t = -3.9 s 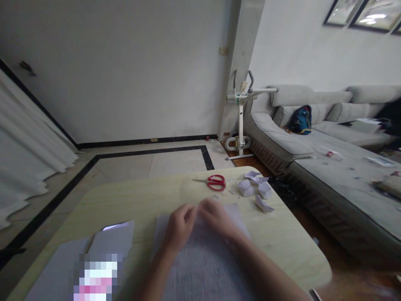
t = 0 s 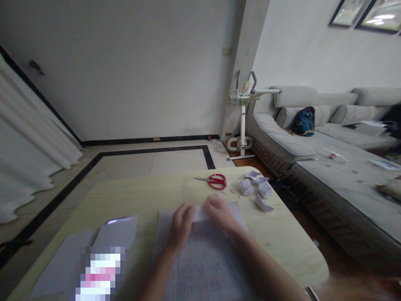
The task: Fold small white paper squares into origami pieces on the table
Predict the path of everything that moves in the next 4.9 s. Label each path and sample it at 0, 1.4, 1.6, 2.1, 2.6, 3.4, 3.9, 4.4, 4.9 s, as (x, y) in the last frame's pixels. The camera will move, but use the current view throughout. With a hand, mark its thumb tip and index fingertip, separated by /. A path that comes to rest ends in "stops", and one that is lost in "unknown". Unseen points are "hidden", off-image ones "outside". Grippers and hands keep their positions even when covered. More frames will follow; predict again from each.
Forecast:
small white paper square: (200, 214) (202, 214) (201, 214) (199, 207) (198, 208) (198, 206) (200, 209) stops
left hand: (195, 207)/(195, 216) (200, 213)/(196, 225) (199, 213)/(195, 226) (195, 206)/(192, 219) (195, 204)/(194, 217) (196, 204)/(198, 211) (199, 208)/(200, 214) (194, 209)/(192, 220) (194, 209)/(193, 219)
right hand: (205, 207)/(208, 213) (202, 209)/(208, 218) (203, 206)/(207, 215) (201, 204)/(206, 215) (201, 202)/(207, 215) (202, 202)/(206, 208) (202, 201)/(200, 203) stops

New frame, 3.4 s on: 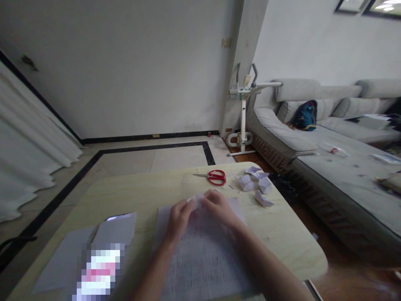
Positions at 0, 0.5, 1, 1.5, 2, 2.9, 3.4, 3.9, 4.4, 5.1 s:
left hand: (195, 200)/(198, 206) (198, 204)/(199, 210) (193, 205)/(191, 215) (193, 205)/(193, 215) (190, 204)/(190, 215) (190, 203)/(192, 214) (189, 200)/(193, 206) (196, 199)/(197, 194) stops
right hand: (201, 199)/(205, 204) (201, 197)/(199, 199) (200, 201)/(199, 200) (202, 201)/(199, 197) (202, 202)/(198, 198) (199, 203)/(197, 202) (199, 206)/(195, 203) (206, 199)/(199, 197) (201, 198)/(198, 201) (199, 199)/(199, 204)

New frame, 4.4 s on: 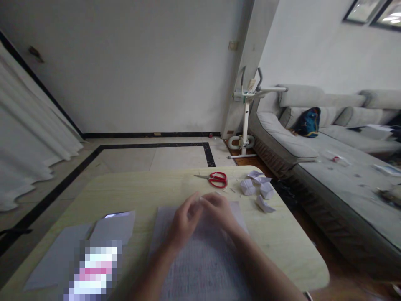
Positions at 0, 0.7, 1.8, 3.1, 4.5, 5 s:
small white paper square: (200, 200) (200, 202) (199, 207) (199, 207) (195, 205) (198, 209)
left hand: (201, 208)/(200, 196) (199, 208)/(200, 197) (199, 204)/(200, 207) (199, 204)/(200, 207) (200, 205)/(200, 209) (196, 205)/(197, 212)

